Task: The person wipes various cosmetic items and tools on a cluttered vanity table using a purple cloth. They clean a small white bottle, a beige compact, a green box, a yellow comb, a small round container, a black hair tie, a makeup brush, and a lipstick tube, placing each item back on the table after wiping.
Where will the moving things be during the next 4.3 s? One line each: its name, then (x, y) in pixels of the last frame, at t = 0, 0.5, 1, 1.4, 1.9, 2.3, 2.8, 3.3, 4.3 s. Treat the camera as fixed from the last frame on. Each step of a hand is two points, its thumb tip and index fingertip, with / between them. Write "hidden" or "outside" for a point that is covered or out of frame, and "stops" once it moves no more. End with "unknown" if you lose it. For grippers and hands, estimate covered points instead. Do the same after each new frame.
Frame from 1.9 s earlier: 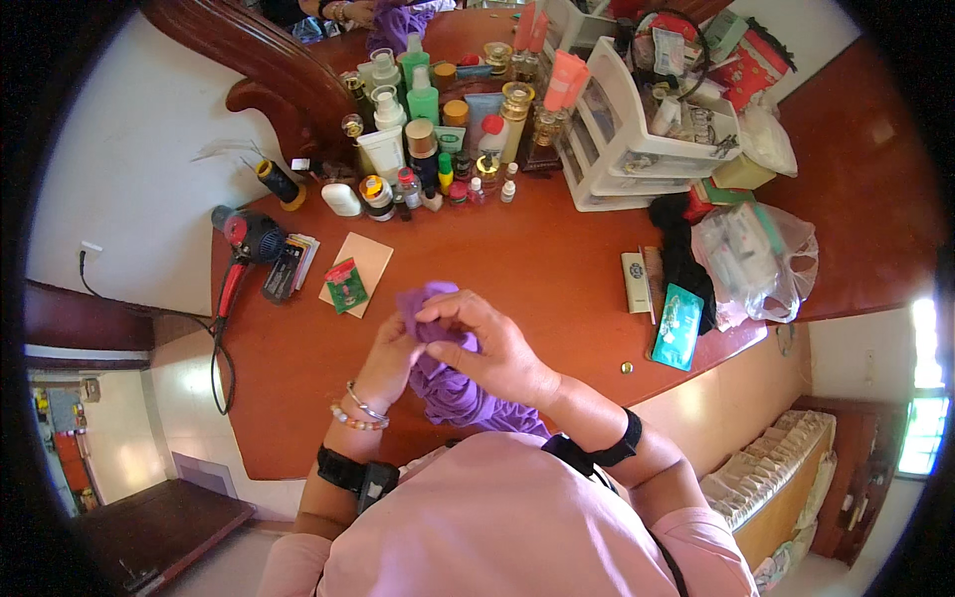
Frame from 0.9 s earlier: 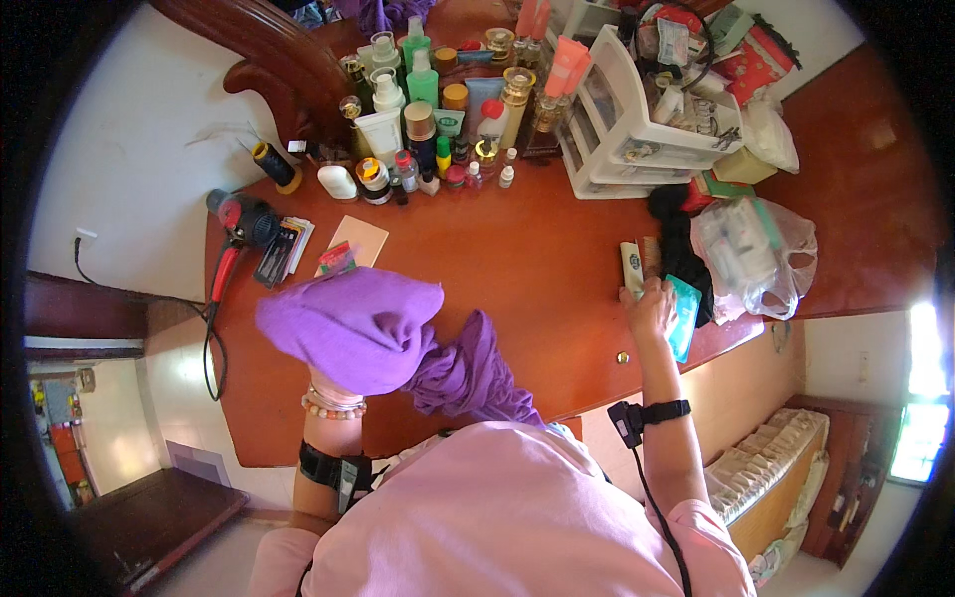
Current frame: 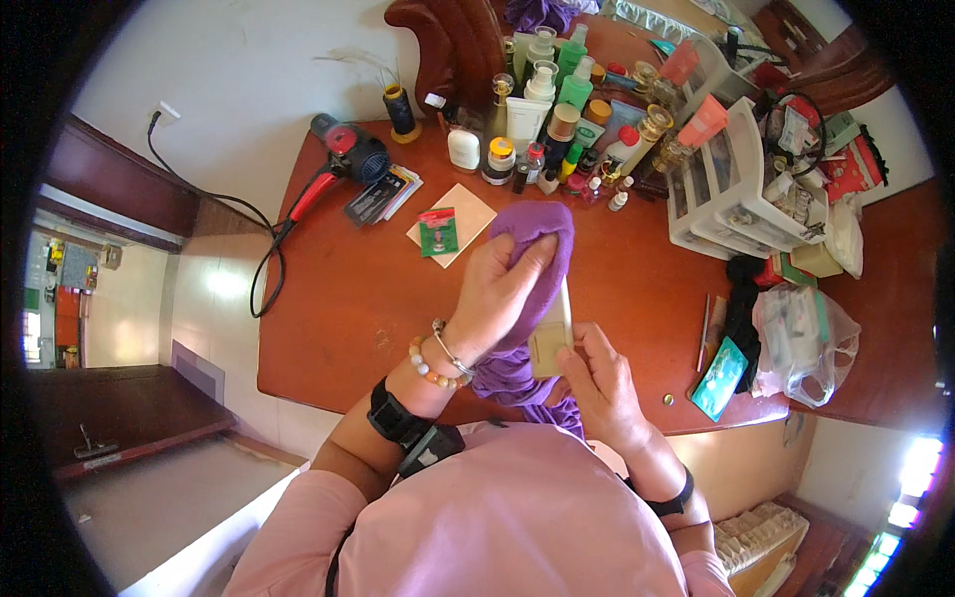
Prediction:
purple cloth: (530, 306) (521, 322) (521, 320) (522, 302) (529, 311) (535, 305) (545, 312) (525, 310) (541, 370)
slim beige box: (554, 331) (543, 309) (533, 298) (560, 285) (543, 335) (550, 342) (568, 315) (557, 285) (590, 337)
left hand: (558, 257)/(554, 255) (524, 230)/(542, 237) (528, 246)/(540, 244) (527, 263)/(532, 229) (547, 252)/(548, 261) (554, 267)/(560, 253) (532, 276)/(574, 291) (511, 248)/(553, 254) (538, 288)/(564, 302)
right hand: (560, 355)/(562, 342) (555, 349)/(566, 329) (530, 344)/(547, 292) (544, 335)/(560, 290) (532, 358)/(543, 338) (536, 358)/(539, 353) (548, 340)/(551, 332) (524, 337)/(547, 327) (571, 298)/(579, 267)

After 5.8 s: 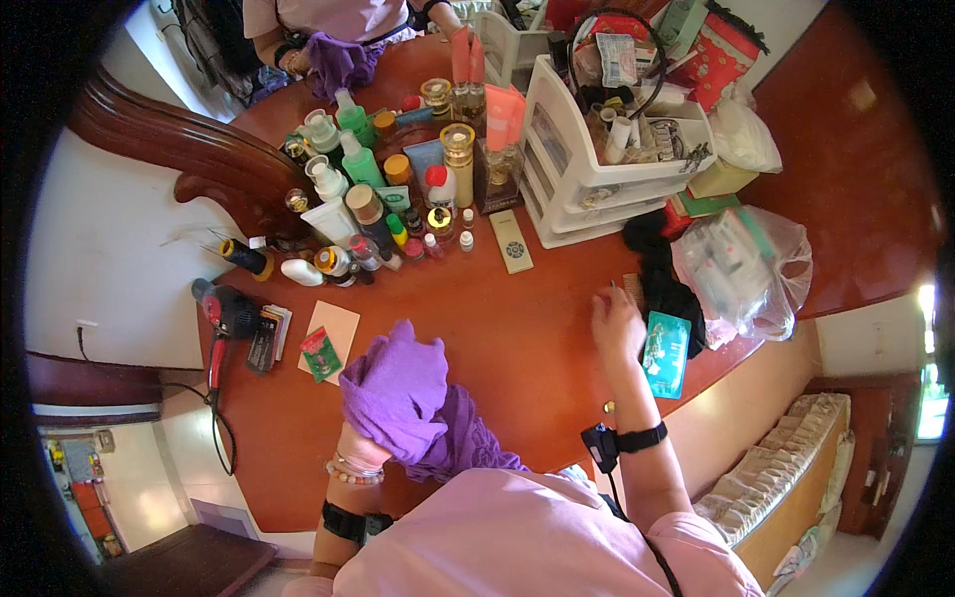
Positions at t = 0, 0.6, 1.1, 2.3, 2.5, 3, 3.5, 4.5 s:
purple cloth: (415, 403) (439, 410) (445, 401) (415, 399) (446, 426) (442, 428) (430, 414) (399, 429)
thin silver stick tool: (615, 290) (558, 322) (413, 327) (457, 369) (460, 346) (469, 338) (489, 281) (469, 271)
left hand: (384, 369)/(390, 346) (415, 384)/(429, 360) (442, 357)/(453, 331) (386, 360)/(421, 348) (452, 400)/(460, 392) (427, 389)/(442, 374) (393, 380)/(416, 356) (440, 410)/(432, 383)
right hand: (597, 300)/(606, 294) (561, 344)/(567, 334) (462, 382)/(459, 361) (466, 366)/(465, 348) (456, 368)/(459, 365) (485, 322)/(476, 331) (488, 275)/(498, 277) (673, 358)/(676, 359)

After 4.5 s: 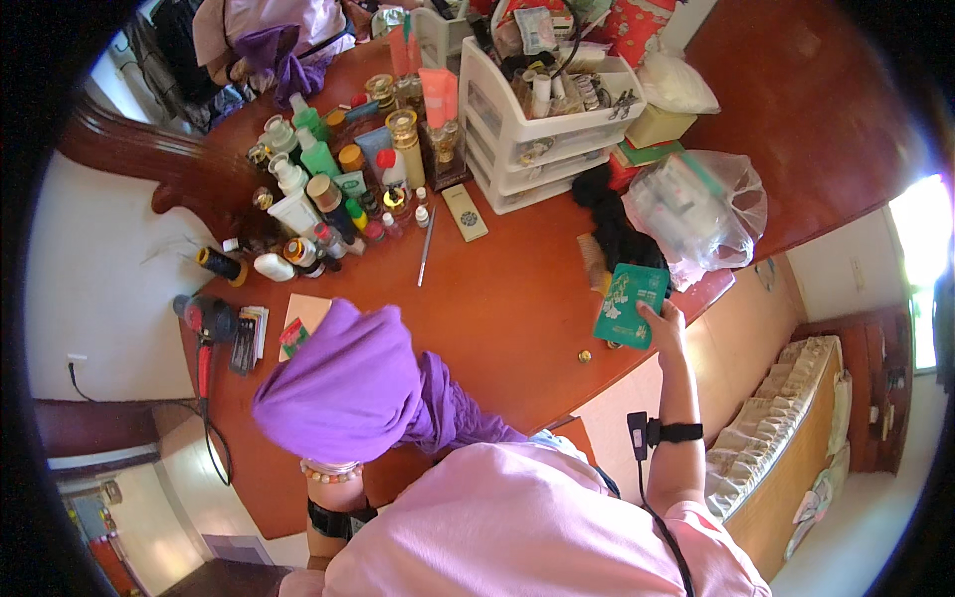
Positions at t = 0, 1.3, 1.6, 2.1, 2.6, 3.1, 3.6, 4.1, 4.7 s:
purple cloth: (366, 388) (409, 347) (420, 349) (410, 372) (411, 381) (423, 346) (405, 333) (407, 340) (356, 381)
teal sachet packet: (631, 306) (430, 299) (446, 411) (429, 321) (434, 309) (382, 279) (417, 312) (396, 292) (463, 250)
left hand: (403, 365)/(391, 337) (449, 346)/(441, 325) (434, 311)/(437, 274) (413, 308)/(440, 299) (391, 312)/(410, 302) (469, 351)/(445, 302) (393, 285)/(383, 255) (405, 305)/(382, 278) (379, 345)/(371, 319)
right hand: (638, 302)/(642, 304) (452, 384)/(446, 360) (462, 377)/(450, 366) (460, 332)/(452, 324) (471, 312)/(471, 281) (451, 281)/(391, 284) (442, 305)/(393, 313) (424, 321)/(389, 311) (470, 249)/(471, 242)

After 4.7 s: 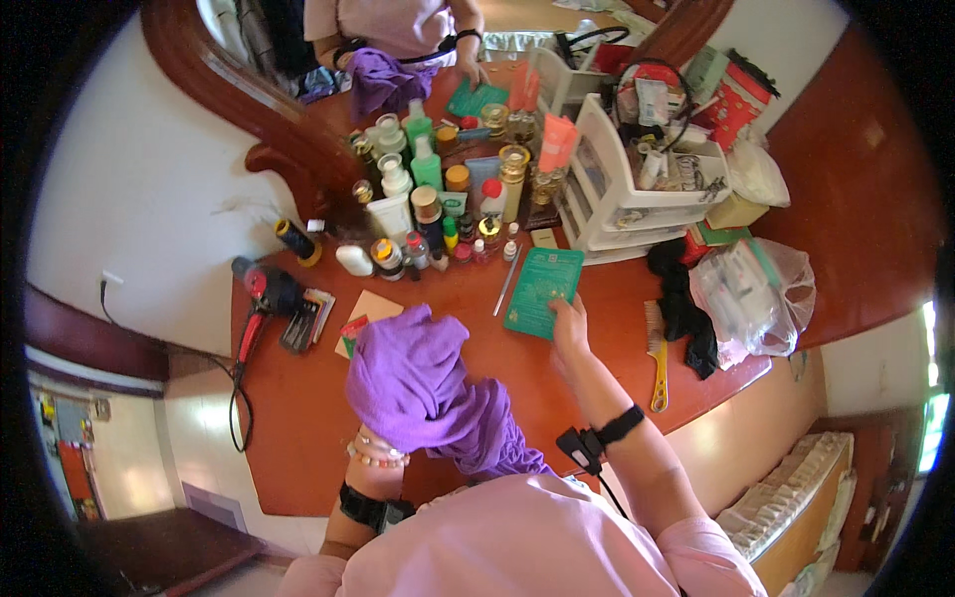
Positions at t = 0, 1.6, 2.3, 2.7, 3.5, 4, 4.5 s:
purple cloth: (430, 391) (459, 394) (473, 404) (453, 396) (447, 385) (412, 404) (399, 423)
teal sachet packet: (543, 293) (533, 275) stops
yellow comb: (657, 352) (508, 380) (472, 331) (463, 346) (459, 339) (437, 368) (429, 380)
left hand: (459, 363)/(461, 337) (524, 394)/(499, 339) (500, 398)/(492, 359) (474, 372)/(466, 359) (488, 358)/(459, 339) (473, 409)/(410, 348) (466, 420)/(405, 373)
right hand: (552, 294)/(551, 287) (536, 417)/(523, 418) (509, 411)/(491, 402) (508, 418)/(504, 421) (508, 415)/(498, 416) (498, 414)/(477, 421) (489, 411)/(476, 427)

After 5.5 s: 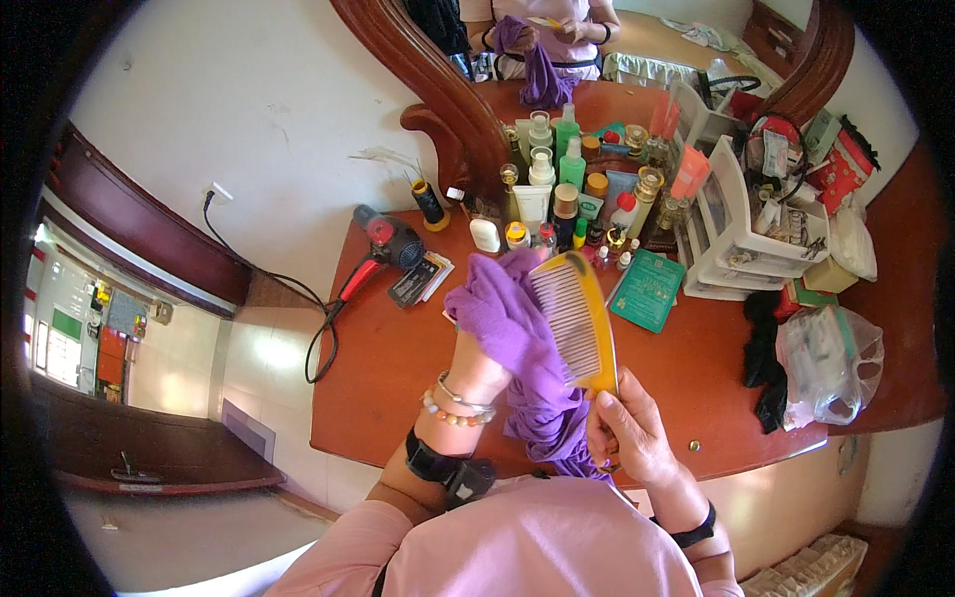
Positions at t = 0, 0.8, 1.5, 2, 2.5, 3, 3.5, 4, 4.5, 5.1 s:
purple cloth: (522, 351) (522, 371) (499, 342) (496, 327) (517, 328) (507, 344) (561, 341) (547, 393) (544, 413) (551, 415)
yellow comb: (585, 331) (610, 320) (571, 358) (509, 355) (559, 331) (568, 307) (576, 253) (603, 292) (531, 302) (540, 298)
left hand: (548, 310)/(536, 267) (490, 301)/(511, 293) (442, 292)/(503, 274) (441, 273)/(506, 255) (525, 290)/(562, 278) (524, 316)/(554, 298) (494, 289)/(542, 282) (523, 341)/(560, 339) (538, 431)/(567, 416) (552, 385)/(568, 379)
right hand: (603, 393)/(589, 395) (623, 375)/(605, 377) (608, 394)/(594, 410) (549, 422)/(544, 375) (578, 379)/(558, 390) (594, 363)/(574, 379) (616, 365)/(595, 384) (621, 338)/(604, 343) (558, 322)/(562, 317) (588, 367)/(582, 370)

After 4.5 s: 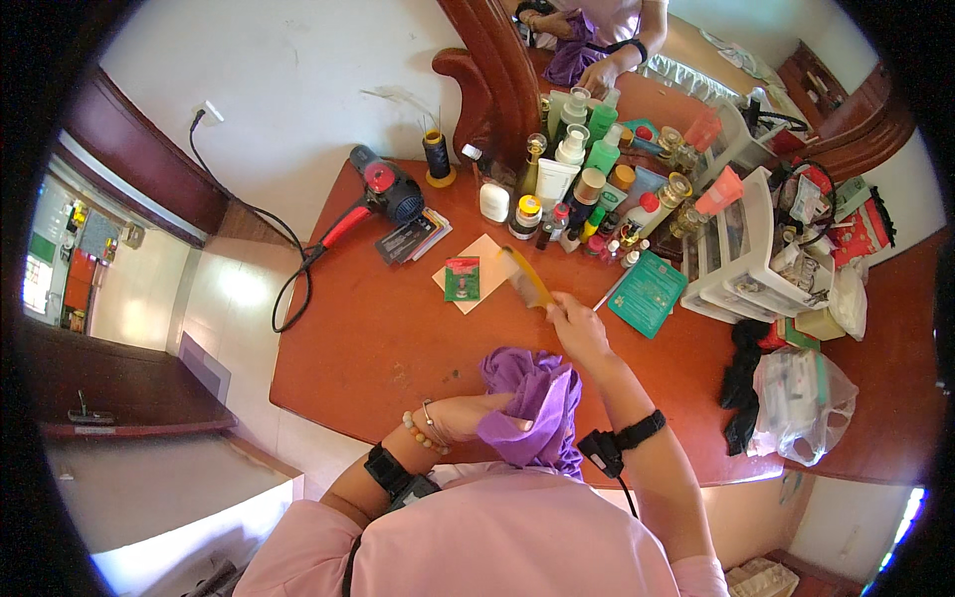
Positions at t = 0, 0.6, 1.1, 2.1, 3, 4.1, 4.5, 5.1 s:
purple cloth: (534, 406) (539, 407) (563, 381) (641, 366) (617, 386) (677, 368) (643, 367) (627, 385)
silver metal wristwatch: hidden hidden hidden (801, 270) (802, 270) (715, 344) (696, 345) (697, 353)
left hand: (529, 426)/(555, 411) (545, 377)/(560, 372) (554, 403)/(564, 385) (641, 329)/(652, 319) (628, 345)/(644, 356) (712, 373)/(714, 350) (683, 383)/(690, 368) (666, 398)/(673, 374)
right hand: (554, 308)/(558, 302) (587, 365)/(579, 367) (500, 446)/(498, 427) (676, 449)/(681, 443) (807, 269)/(812, 259) (733, 377)/(756, 337) (688, 383)/(701, 356) (707, 376)/(692, 377)

